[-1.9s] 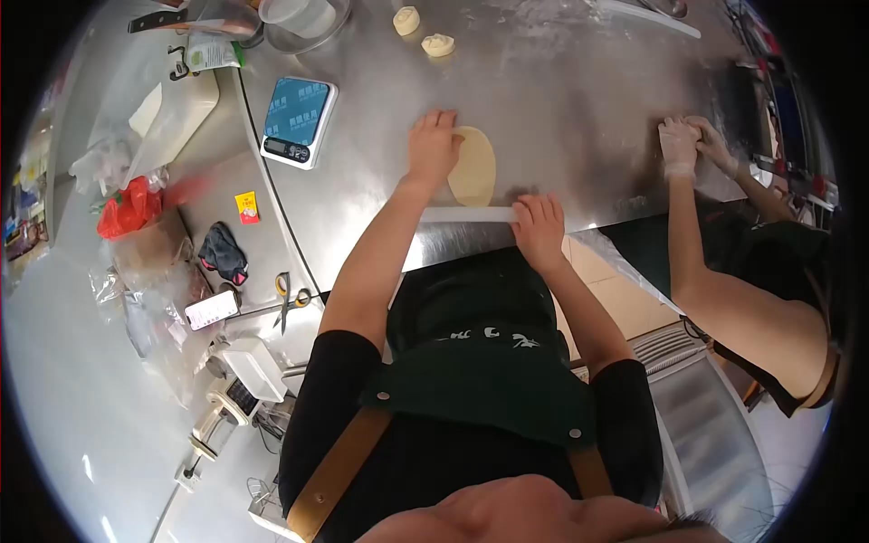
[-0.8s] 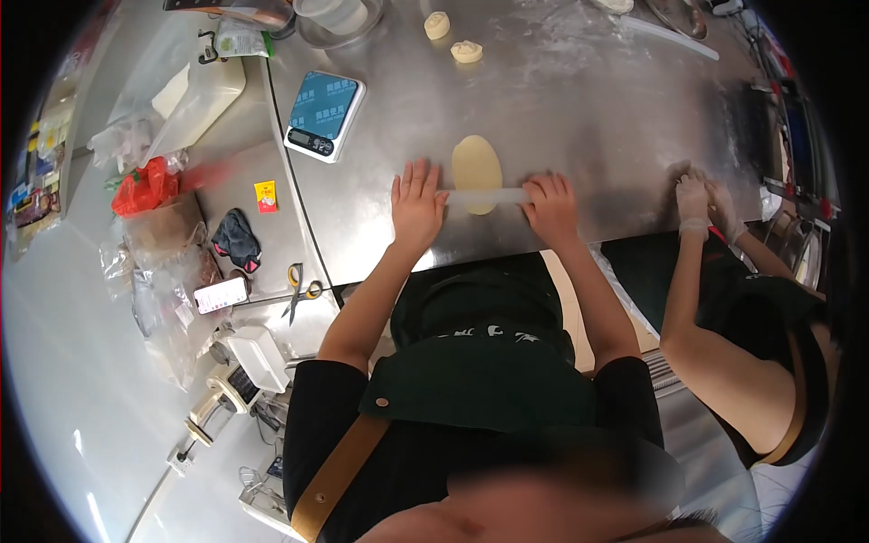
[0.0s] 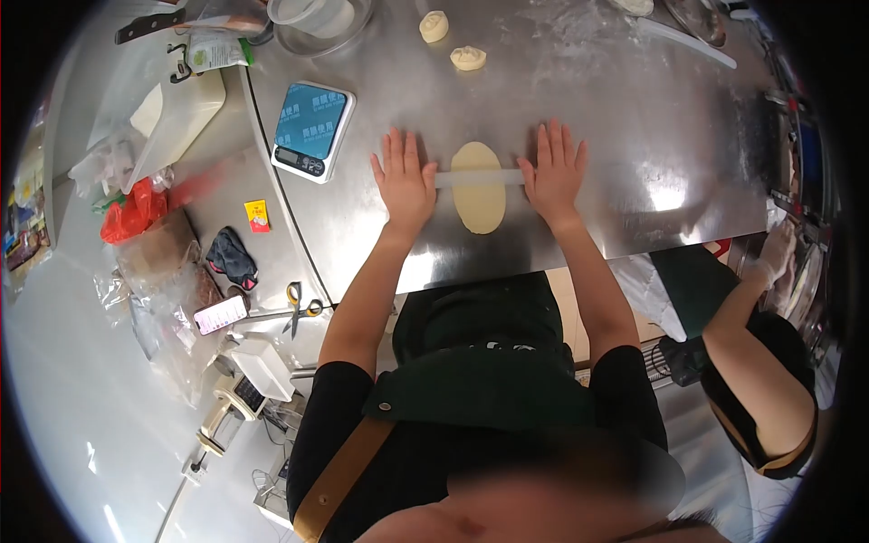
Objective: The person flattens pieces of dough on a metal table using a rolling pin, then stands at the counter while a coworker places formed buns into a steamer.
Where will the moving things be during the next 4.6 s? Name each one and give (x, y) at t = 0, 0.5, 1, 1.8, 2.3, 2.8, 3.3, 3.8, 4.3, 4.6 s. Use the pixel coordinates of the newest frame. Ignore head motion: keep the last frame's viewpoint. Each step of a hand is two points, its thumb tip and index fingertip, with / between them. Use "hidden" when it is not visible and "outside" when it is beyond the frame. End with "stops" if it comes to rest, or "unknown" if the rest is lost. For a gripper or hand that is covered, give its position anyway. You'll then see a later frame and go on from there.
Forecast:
white rolling pin: (481, 178) (485, 181) (487, 203) (485, 207) (491, 249) (482, 291) (501, 295) (519, 291) (529, 275) (525, 265)
pale dough piece: (478, 187) (478, 187) (478, 187) (478, 187) (478, 187) (478, 190) (485, 223) (576, 220) (614, 81) (614, 81)
left hand: (434, 163)/(410, 136) (444, 186)/(422, 156) (444, 200)/(424, 169) (443, 193)/(423, 162) (452, 276)/(441, 244) (471, 158)/(459, 142) (486, 232)/(482, 226) (598, 248)/(599, 236) (543, 25)/outside (448, 41)/(442, 13)
right hand: (521, 156)/(541, 128) (523, 164)/(544, 136) (525, 197)/(548, 171) (522, 180)/(549, 155) (538, 264)/(545, 242) (545, 295)/(543, 287) (566, 309)/(565, 301) (578, 314)/(580, 305) (586, 307)/(589, 298) (588, 295)/(589, 283)

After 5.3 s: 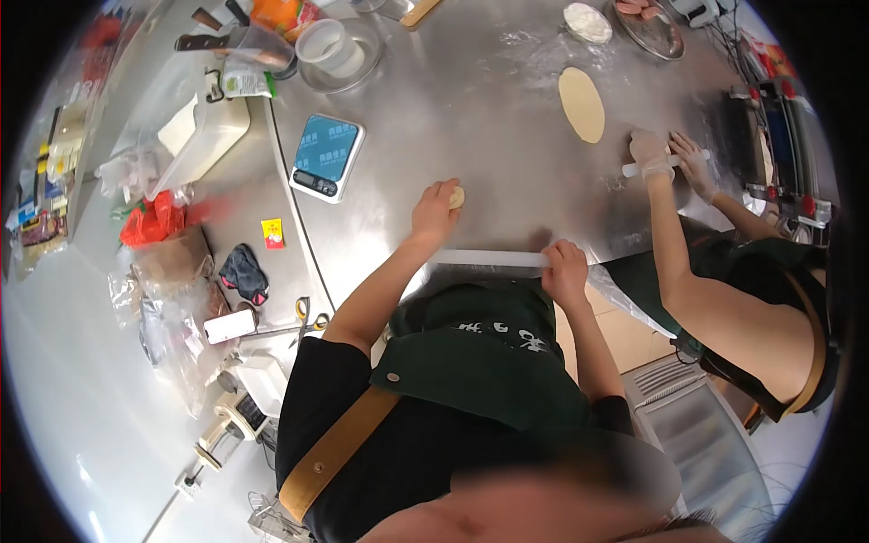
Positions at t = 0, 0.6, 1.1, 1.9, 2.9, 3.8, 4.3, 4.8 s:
white rolling pin: (494, 258) (392, 224) (370, 227) (370, 227) (370, 227) (461, 260) (457, 196) (449, 169)
pale dough piece: (454, 197) (445, 158) (441, 158) (440, 151) (444, 159) (446, 187) stops
left hand: (455, 209)/(455, 182) (438, 169)/(443, 140) (436, 190)/(434, 156) (435, 182)/(430, 149) (440, 195)/(437, 163) (428, 202)/(416, 197) (410, 204)/(406, 186) (406, 159)/(388, 139)
right hand: (551, 267)/(547, 254) (455, 238)/(443, 215) (452, 186)/(440, 158) (446, 183)/(436, 152) (451, 194)/(443, 164) (518, 262)/(514, 250) (502, 201)/(498, 180) (480, 135)/(496, 111)

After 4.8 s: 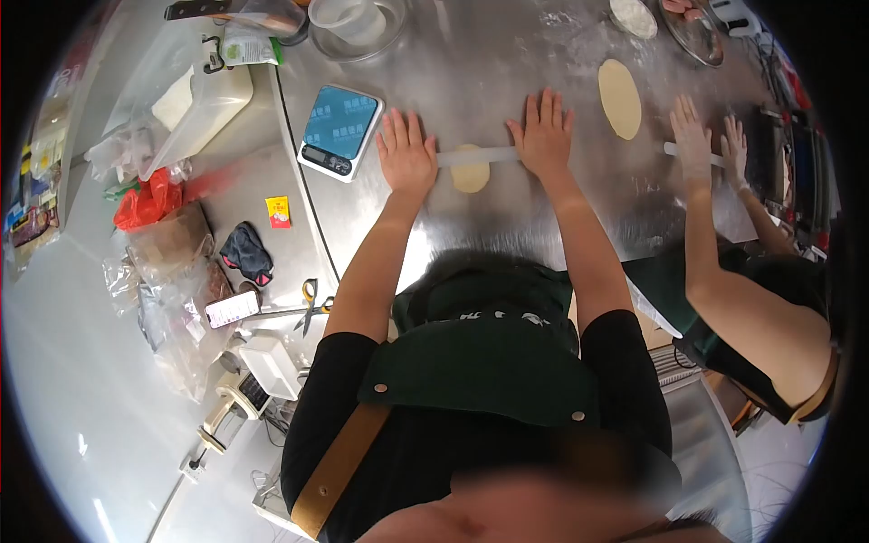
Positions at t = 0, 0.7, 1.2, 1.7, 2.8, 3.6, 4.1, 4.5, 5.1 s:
white rolling pin: (478, 155) (486, 220) (497, 231) (489, 180) (492, 224) (488, 270) (496, 213) (487, 182) (488, 170)
pale dough piece: (470, 168) (472, 176) (482, 196) (482, 196) (482, 196) (489, 200) (483, 183) stops
left hand: (431, 140)/(412, 116) (465, 171)/(464, 161) (454, 208)/(455, 194) (450, 160)/(434, 132) (457, 229)/(446, 198) (489, 203)/(489, 190) (455, 207)/(449, 184) (455, 175)/(442, 147) (455, 154)/(435, 126)
right hand: (513, 121)/(533, 97) (528, 231)/(528, 216) (544, 239)/(543, 223) (520, 156)/(543, 128) (528, 229)/(541, 203) (547, 275)/(545, 266) (539, 224)/(539, 207) (515, 167)/(541, 137) (514, 138)/(541, 111)

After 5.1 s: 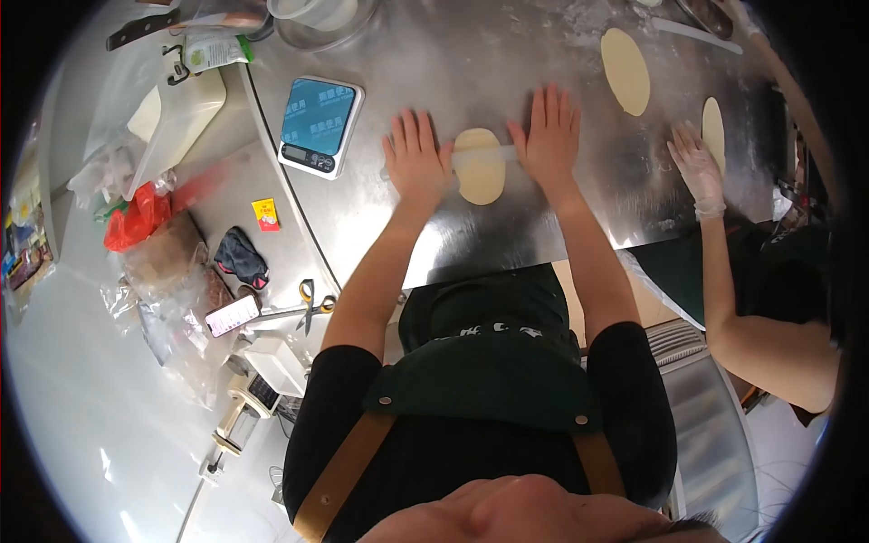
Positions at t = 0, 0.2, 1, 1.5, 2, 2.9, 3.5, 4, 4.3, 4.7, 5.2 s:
white rolling pin: (483, 156) (484, 162) (485, 192) (487, 207) (486, 237) (517, 268) (507, 193) (505, 121) (507, 129) (506, 174) (506, 204)
pale dough piece: (479, 167) (479, 167) (479, 167) (479, 167) (481, 179) (512, 178) (505, 170) stops
left hand: (446, 141)/(421, 111) (448, 153)/(425, 122) (446, 167)/(418, 138) (450, 193)/(423, 162) (463, 179)/(449, 149) (506, 229)/(512, 217) (468, 201)/(457, 167) (460, 66)/(431, 38) (462, 85)/(434, 55) (470, 166)/(445, 130) (471, 190)/(446, 157)
right hand: (510, 119)/(539, 88) (514, 132)/(543, 99) (523, 173)/(545, 143) (522, 197)/(545, 166) (537, 237)/(536, 225) (570, 277)/(570, 267) (536, 201)/(562, 174) (536, 59)/(563, 37) (542, 72)/(569, 52) (541, 158)/(574, 132) (541, 194)/(569, 165)

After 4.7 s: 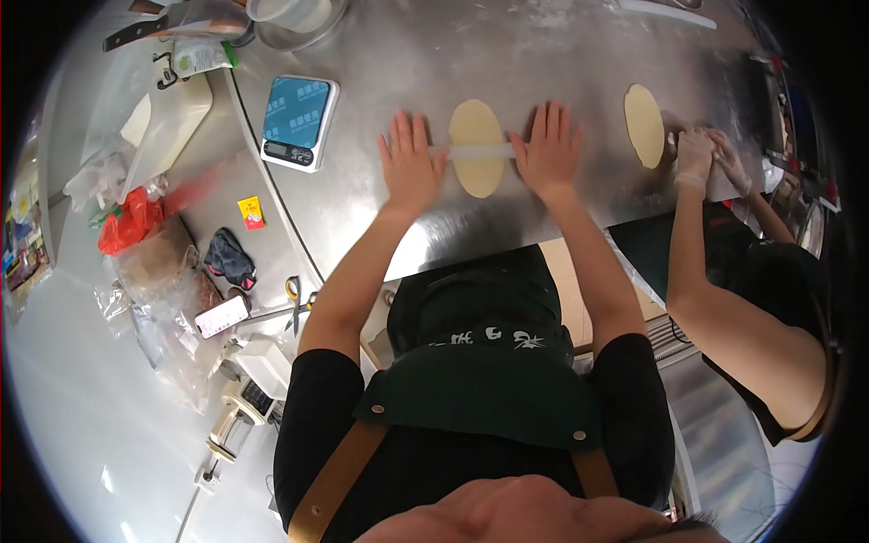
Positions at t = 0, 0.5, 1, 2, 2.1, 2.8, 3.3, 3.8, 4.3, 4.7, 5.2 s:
white rolling pin: (479, 152) (482, 182) (483, 202) (539, 274) (549, 277) (530, 264) (504, 269) (520, 271) (537, 268) (545, 254) (517, 228)
pale dough piece: (644, 126) (644, 126) (644, 126) (644, 126) (646, 128) (552, 152) (394, 220) (394, 220) (394, 220) (394, 220) (388, 214)
pale dough piece: (477, 148) (477, 148) (477, 148) (477, 148) (477, 148) (477, 148) (477, 148) (479, 174) (617, 131) (681, 100) (681, 100)
left hand: (443, 147)/(416, 114) (445, 172)/(419, 141) (449, 186)/(427, 150) (620, 108)/(611, 94) (633, 105)/(621, 91) (549, 165)/(550, 158) (409, 207)/(413, 191) (500, 141)/(495, 131) (682, 149)/(680, 132) (495, 76)/(485, 56) (367, 195)/(354, 186)
right hand: (514, 135)/(544, 106) (517, 171)/(542, 139) (517, 197)/(539, 164) (585, 304)/(594, 294) (589, 309)/(599, 300) (582, 286)/(590, 278) (559, 285)/(565, 275) (565, 301)/(574, 291) (577, 305)/(586, 298) (582, 294)/(592, 285) (568, 263)/(577, 253)

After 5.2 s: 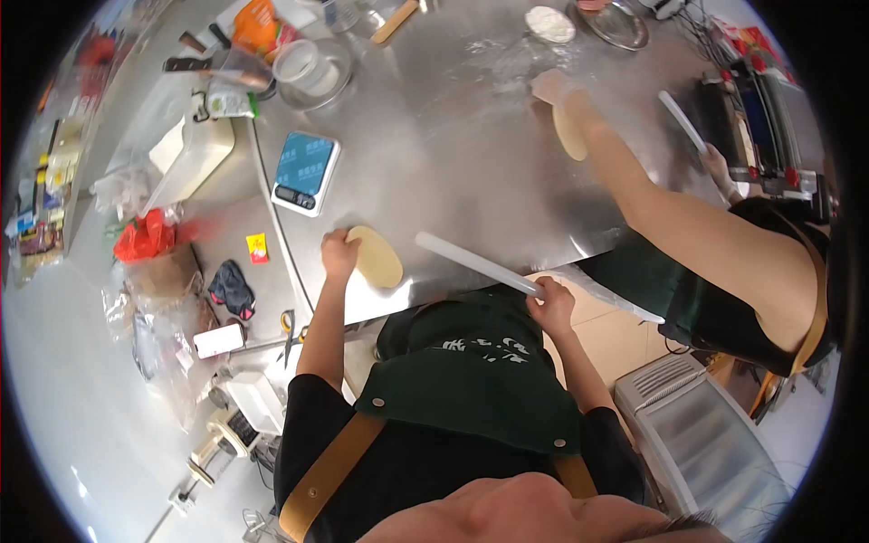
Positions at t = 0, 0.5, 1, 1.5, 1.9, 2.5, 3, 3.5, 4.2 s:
white rolling pin: (485, 266) (527, 247) (483, 250) (486, 276) (461, 200) (455, 155) (452, 145) (457, 180) (468, 225)
pale dough piece: (375, 257) (454, 227) (455, 199) (457, 194) (454, 185) stops
left hand: (358, 239)/(348, 230) (440, 206)/(433, 196) (412, 210)/(406, 198) (450, 177)/(442, 168) (414, 186)/(408, 176) (415, 139)/(396, 117) (409, 123)/(385, 105) (419, 171)/(401, 148) (437, 251)/(421, 223)
right hand: (532, 295)/(540, 285) (551, 296)/(560, 291) (538, 276)/(543, 265) (538, 298)/(541, 284) (509, 200)/(506, 190) (477, 117)/(499, 90) (471, 92)/(491, 67) (488, 152)/(505, 123) (504, 228)/(517, 200)

